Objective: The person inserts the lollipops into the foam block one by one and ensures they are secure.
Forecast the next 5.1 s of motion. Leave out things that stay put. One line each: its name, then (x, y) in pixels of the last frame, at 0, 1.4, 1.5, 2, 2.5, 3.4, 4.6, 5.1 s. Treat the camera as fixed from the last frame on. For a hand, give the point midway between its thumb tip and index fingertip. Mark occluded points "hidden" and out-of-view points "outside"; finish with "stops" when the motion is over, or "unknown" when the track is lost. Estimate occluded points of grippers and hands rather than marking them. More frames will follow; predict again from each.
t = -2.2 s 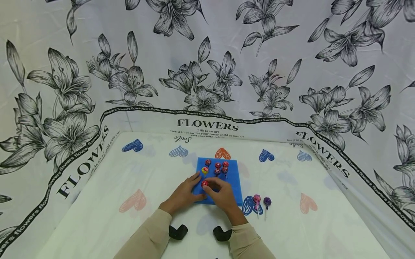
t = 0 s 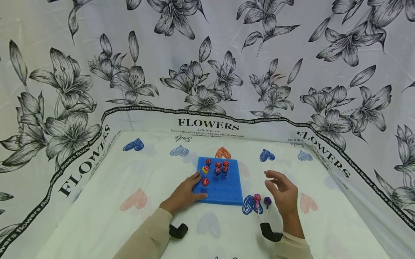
pink lollipop: (257, 198) (264, 190) (266, 188) (271, 179) (277, 168) (266, 163) (228, 167) (223, 173)
right hand: (263, 177) (260, 188) (262, 185) (268, 178) (275, 169) (265, 165) (224, 169) (219, 173)

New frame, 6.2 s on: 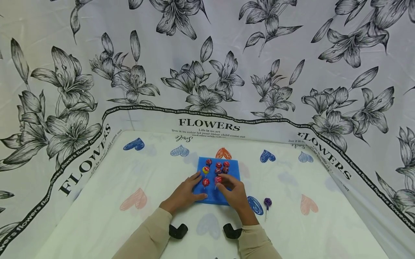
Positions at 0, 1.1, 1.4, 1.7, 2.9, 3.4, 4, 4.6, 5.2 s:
purple lollipop: (268, 202) (268, 202) (268, 202) (268, 202) (268, 202) (268, 202) (272, 195) (281, 179) (276, 162)
right hand: (213, 181) (216, 179) (228, 177) (240, 175) (272, 184) (264, 193) (267, 191) (276, 178) (272, 162)

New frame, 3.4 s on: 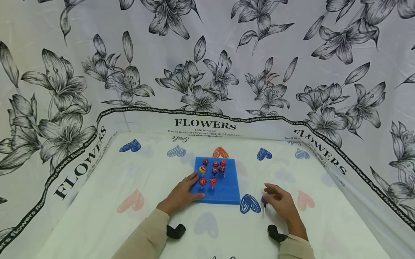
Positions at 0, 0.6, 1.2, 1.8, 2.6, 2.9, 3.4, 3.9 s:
purple lollipop: (265, 199) (269, 192) (277, 176) (270, 159) (239, 165) (233, 171) (228, 176) (228, 178)
right hand: (261, 190) (264, 189) (272, 175) (267, 160) (235, 164) (228, 171) (222, 177) (220, 179)

